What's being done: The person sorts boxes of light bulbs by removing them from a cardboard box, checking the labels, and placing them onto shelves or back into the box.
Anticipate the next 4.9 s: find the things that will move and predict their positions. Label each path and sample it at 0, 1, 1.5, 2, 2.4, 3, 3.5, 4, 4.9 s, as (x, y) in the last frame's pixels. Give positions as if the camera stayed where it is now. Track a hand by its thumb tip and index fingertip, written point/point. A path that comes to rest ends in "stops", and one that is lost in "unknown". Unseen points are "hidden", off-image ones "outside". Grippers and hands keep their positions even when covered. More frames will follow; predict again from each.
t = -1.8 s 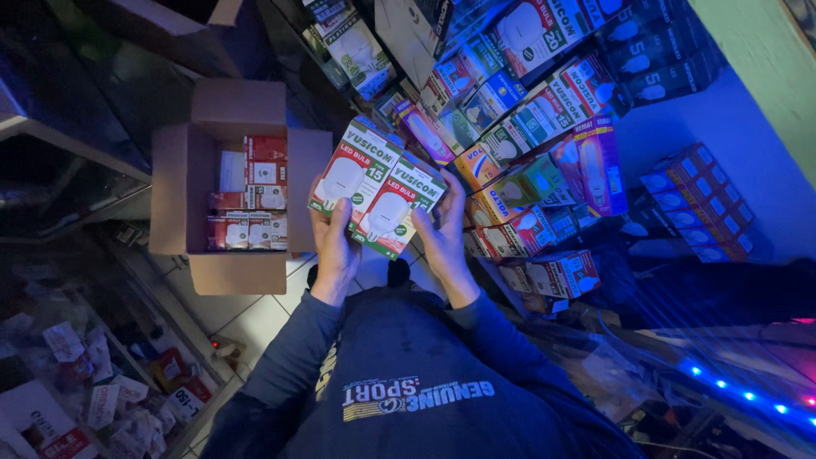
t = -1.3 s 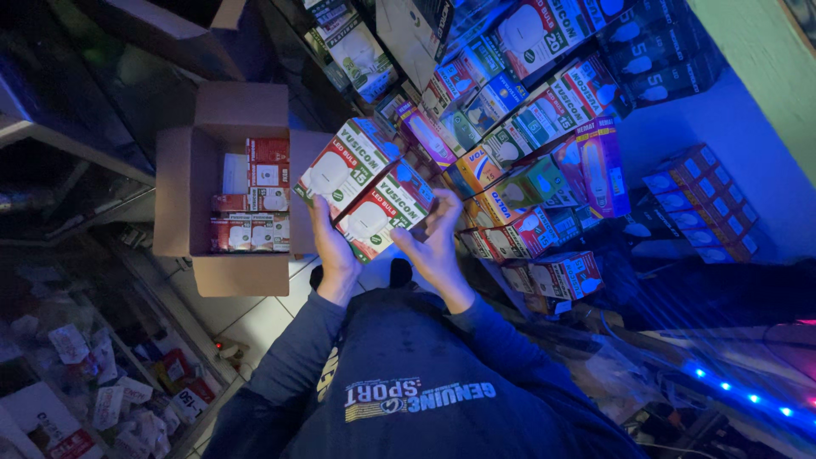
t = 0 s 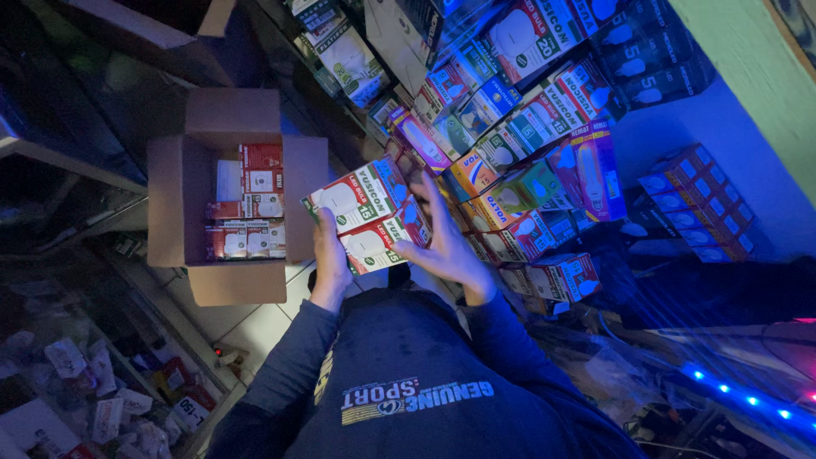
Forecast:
Yusicom LED bulb box, red, white and green: (357, 195) (374, 184) (382, 188) (382, 190) (388, 189) (471, 172) (527, 106) (523, 94) (511, 100)
Yusicom LED bulb box, red, white and green: (386, 238) (464, 143) (470, 129) (469, 133) stops
left hand: (321, 211)/(338, 197) (332, 200)/(368, 191) (341, 200)/(370, 192) (340, 202)/(369, 195) (347, 200)/(376, 190) (404, 235)/(398, 188) (396, 224)/(393, 183) (394, 222)/(392, 185) (375, 216)/(376, 182)
right hand: (397, 248)/(429, 176) (466, 163)/(491, 107) (465, 153)/(484, 96) (473, 147)/(489, 104) (465, 168)/(489, 130) (502, 199)/(545, 147) (522, 153)/(577, 128) (511, 147)/(571, 121) (433, 196)/(450, 171)

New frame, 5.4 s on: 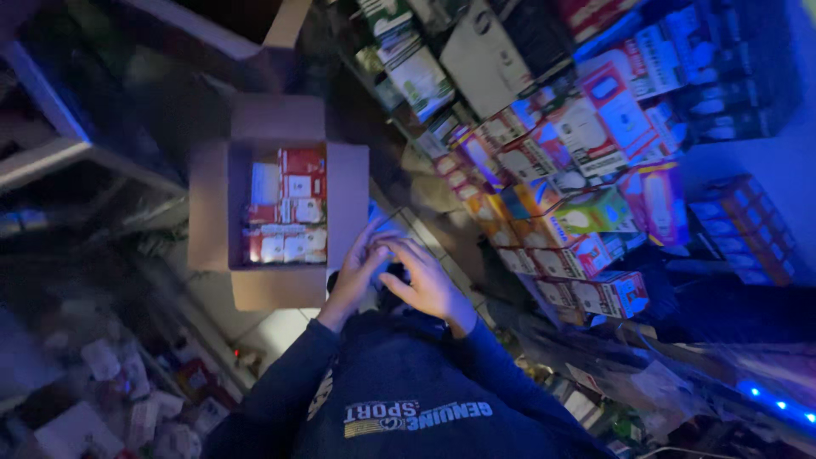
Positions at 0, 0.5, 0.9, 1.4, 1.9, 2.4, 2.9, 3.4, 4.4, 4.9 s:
red and white Yusicom bulb box: (303, 161) (303, 161) (303, 161) (303, 161) (303, 161) (303, 161) (302, 167) (289, 156) (264, 187) (263, 264)
red and white Yusicom bulb box: (302, 186) (302, 186) (302, 186) (302, 186) (302, 186) (302, 186) (300, 190) (289, 181) (266, 228) (257, 313)
left hand: (385, 251)/(379, 220) (331, 283)/(316, 257) (306, 300)/(297, 276) (270, 291)/(260, 270) (281, 255)/(274, 240) (299, 177)/(279, 169) (291, 181)/(283, 176) (276, 173)/(273, 170) (245, 211)/(237, 193) (239, 277)/(235, 251)
right hand: (383, 278)/(380, 242) (335, 281)/(324, 248) (311, 288)/(307, 259) (273, 287)/(276, 254) (301, 244)/(308, 225) (308, 195)/(328, 182) (310, 193)/(336, 191) (305, 192)/(319, 179) (303, 206)/(309, 188) (300, 289)/(315, 247)

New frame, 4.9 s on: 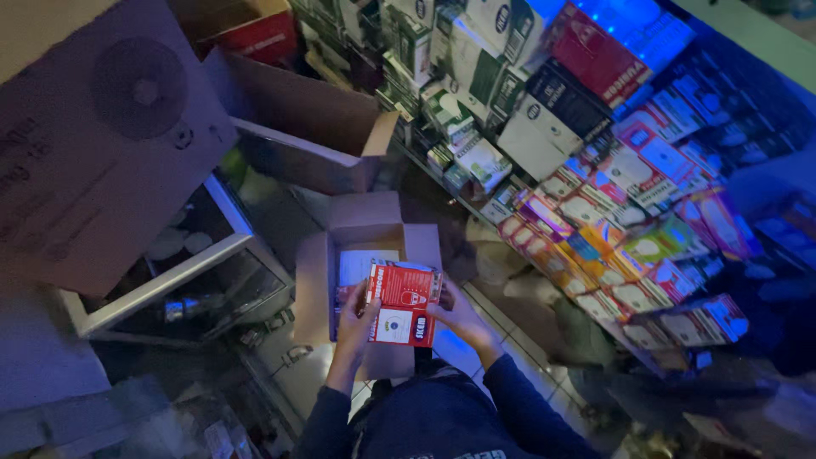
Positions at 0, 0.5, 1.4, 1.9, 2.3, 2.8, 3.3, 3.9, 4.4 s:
red and white Yusicom bulb box: (404, 284) (458, 348) (727, 423) (769, 388) (722, 354) (713, 349) (716, 350) (712, 341) (659, 302)
red and white Yusicom bulb box: (402, 326) (450, 394) outside (749, 424) (704, 392) (694, 383) (700, 386) (720, 385) (664, 349)
left hand: (377, 300)/(368, 281) (435, 366)/(418, 328) (673, 444)/(664, 374) (709, 404)/(710, 341) (685, 378)/(685, 318) (689, 380)/(696, 308) (694, 391)/(708, 303) (639, 369)/(634, 304) (592, 311)/(577, 280)
right hand: (428, 309)/(433, 275) (487, 371)/(502, 332) outside/(719, 379) (736, 429)/(766, 342) (683, 389)/(723, 304) (668, 373)/(710, 305) (665, 377)/(704, 303) (723, 372)/(745, 317) (681, 338)/(709, 302)

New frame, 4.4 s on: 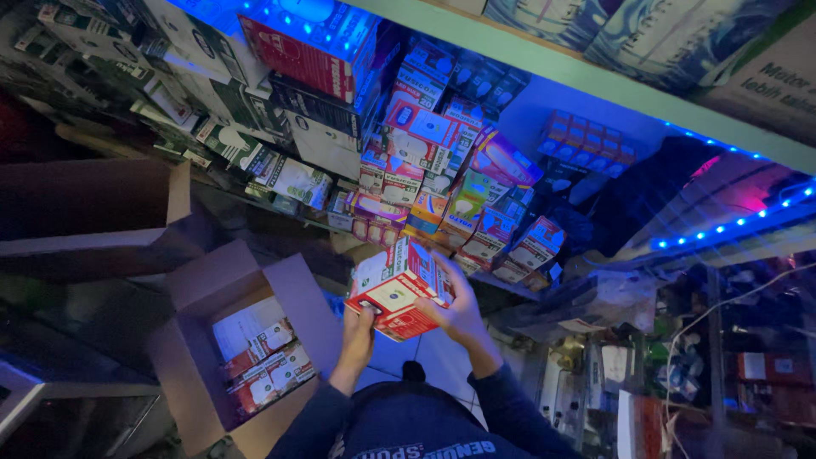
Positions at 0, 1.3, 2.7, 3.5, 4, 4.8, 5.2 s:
red and white Yusicom bulb box: (398, 277) (446, 270) (405, 280) (404, 283) (413, 283) stops
red and white Yusicom bulb box: (414, 316) (483, 303) (445, 306) (445, 311) stops
long purple and orange bulb box: (505, 161) (505, 161) (541, 227) (522, 198) (524, 193) (535, 192) (531, 185)
left hand: (369, 306)/(360, 279) (419, 286)/(435, 271) (378, 298)/(393, 282) (380, 303)/(394, 287) (388, 302)/(405, 287) stops
right hand: (418, 302)/(433, 256) (571, 210)/(597, 182) (541, 224)/(551, 222) (533, 201)/(548, 177) (534, 202)/(546, 184) (537, 203)/(549, 184) (533, 203)/(552, 177)

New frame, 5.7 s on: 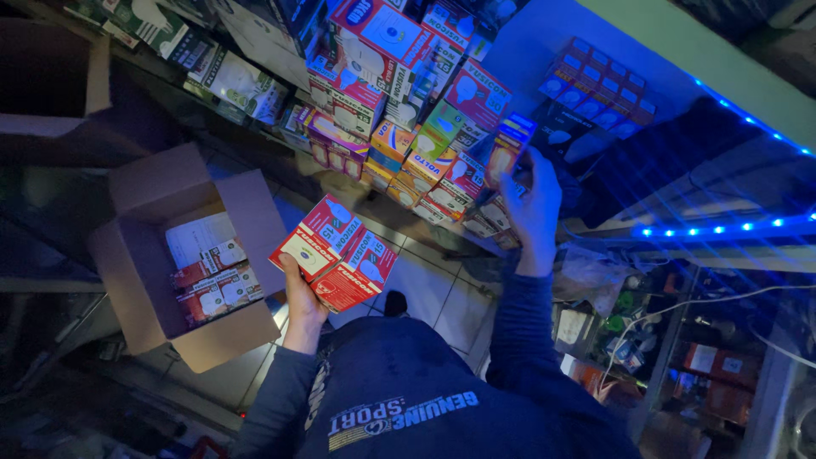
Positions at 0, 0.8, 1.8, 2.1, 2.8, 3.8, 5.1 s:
red and white Yusicom bulb box: (318, 238) (318, 239) (318, 236) (323, 237) (322, 235) (338, 237) (337, 217)
red and white Yusicom bulb box: (357, 274) (356, 274) (358, 271) (362, 272) (385, 258) (377, 295) (528, 106)
long purple and orange bulb box: (509, 149) (483, 177) (477, 173) stops
left hand: (279, 259)/(313, 240) (281, 258)/(312, 241) (282, 257)/(316, 236) (288, 255)/(318, 237) (292, 256)/(318, 238) (306, 249)/(333, 243) (303, 234)/(337, 224)
right hand: (501, 177)/(527, 148) (493, 182)/(496, 165) (447, 218)/(456, 200) (377, 306)/(380, 226) (408, 275)/(418, 221) (397, 325)/(393, 263) (510, 166)/(516, 153)

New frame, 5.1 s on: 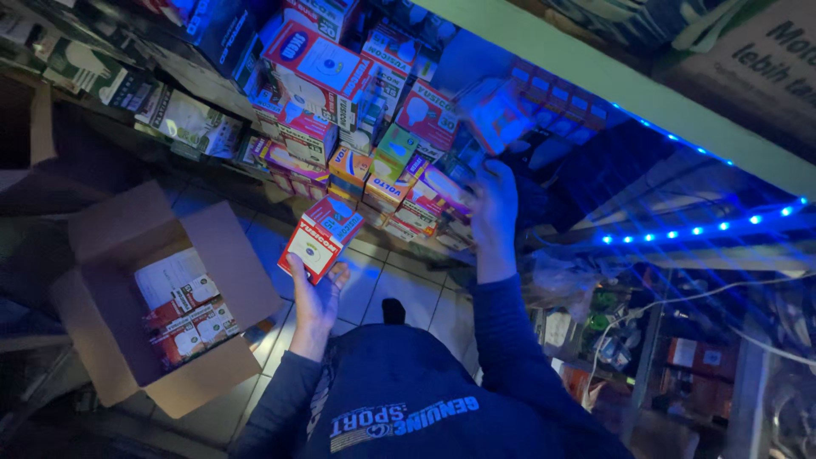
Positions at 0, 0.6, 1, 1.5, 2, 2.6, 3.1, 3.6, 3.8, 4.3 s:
red and white Yusicom bulb box: (320, 238) (316, 246) (313, 247) (324, 248) (319, 248) (320, 250) (318, 252) (333, 250) (322, 253) (323, 251)
red and white Yusicom bulb box: (495, 117) (501, 100) (495, 105) (480, 115) (469, 121) (466, 118) (516, 142) (498, 147) (490, 143) (493, 151)
left hand: (287, 259)/(320, 246) (286, 266)/(318, 255) (282, 266)/(314, 255) (293, 267)/(323, 254) (288, 268)/(320, 256) (288, 269)/(320, 257) (287, 272)/(317, 259) (301, 267)/(332, 258) (292, 272)/(322, 260) (293, 269)/(322, 258)
right hand: (484, 175)/(488, 162) (502, 102)/(537, 96) (511, 113)/(541, 111) (453, 144)/(526, 124) (438, 156)/(510, 144) (450, 163)/(497, 134) (506, 188)/(544, 154) (493, 173)/(508, 122) (491, 172)/(519, 127) (512, 170)/(526, 140)

